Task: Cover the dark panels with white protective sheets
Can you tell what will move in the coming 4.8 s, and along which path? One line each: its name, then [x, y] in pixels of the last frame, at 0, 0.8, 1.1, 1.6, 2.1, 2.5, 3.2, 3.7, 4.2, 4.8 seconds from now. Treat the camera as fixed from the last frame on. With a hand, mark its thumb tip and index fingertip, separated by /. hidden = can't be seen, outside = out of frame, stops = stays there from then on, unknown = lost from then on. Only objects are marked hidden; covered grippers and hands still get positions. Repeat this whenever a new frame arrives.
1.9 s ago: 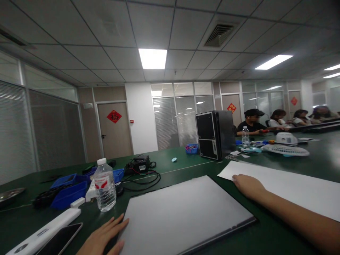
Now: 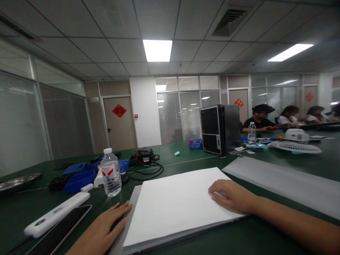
thin translucent film sheet: [284, 181] [299, 184] [302, 185] [299, 185] [243, 180] [236, 178] [212, 188] [196, 199] [191, 202] [186, 205]
left hand: [126, 219]/[131, 206] [127, 218]/[133, 205] [128, 222]/[133, 206] [127, 222]/[132, 206] [126, 222]/[132, 206] [126, 222]/[132, 206] [133, 222]/[135, 198] [126, 223]/[132, 207] stops
right hand: [213, 196]/[209, 196] [241, 172]/[247, 171] [233, 175]/[238, 173] [238, 173]/[233, 169] [217, 201]/[207, 190] [225, 179]/[226, 181] [223, 178]/[226, 180] [216, 187]/[216, 189] unknown

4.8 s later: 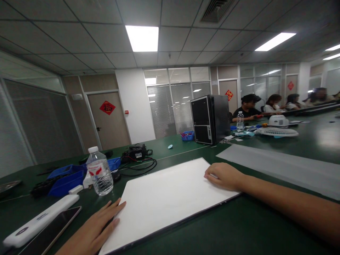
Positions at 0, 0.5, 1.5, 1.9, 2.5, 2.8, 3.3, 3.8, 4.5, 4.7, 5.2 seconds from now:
grey translucent film sheet: [282, 167] [284, 167] [253, 170] [238, 172] [209, 175] [196, 180] [192, 187] [188, 191] [177, 198] [175, 198] [171, 198]
left hand: [115, 221]/[122, 203] [114, 221]/[121, 204] [113, 222]/[120, 205] [112, 223]/[120, 205] [113, 222]/[120, 205] [113, 222]/[121, 205] [124, 218]/[125, 194] [113, 223]/[120, 205] stops
right hand: [206, 177]/[206, 178] [221, 162]/[220, 157] [210, 171]/[211, 174] [215, 166]/[216, 167] [213, 169]/[215, 170] [208, 177]/[207, 176] [214, 170]/[214, 170] [214, 167]/[217, 168] [207, 173]/[209, 174] [205, 175]/[207, 175] [204, 179]/[199, 169]

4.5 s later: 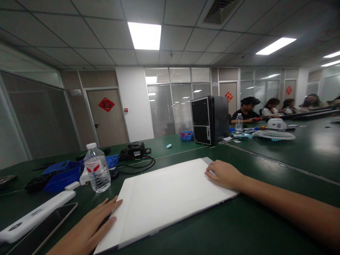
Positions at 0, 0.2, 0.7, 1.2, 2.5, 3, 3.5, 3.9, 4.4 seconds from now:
dark flat display panel: [182, 220] [182, 220] [182, 220] [182, 220] [181, 217] [177, 209] [178, 208] [177, 208] [173, 199]
grey translucent film sheet: [175, 196] [173, 196] [169, 196] [167, 196] [168, 195] [169, 185] [170, 186] [169, 187] [166, 182]
left hand: [111, 219]/[118, 202] [111, 220]/[118, 200] [112, 219]/[119, 202] [111, 216]/[115, 200] [111, 219]/[117, 199] [111, 219]/[116, 199] [111, 218]/[116, 199] [104, 212]/[114, 199] [108, 219]/[114, 197]
right hand: [206, 173]/[207, 173] [204, 175]/[205, 175] [202, 178]/[198, 168] [203, 180]/[197, 171] [209, 166]/[208, 169] [219, 154]/[207, 150] [212, 157]/[209, 146] [213, 158]/[212, 157] [217, 158]/[214, 157]

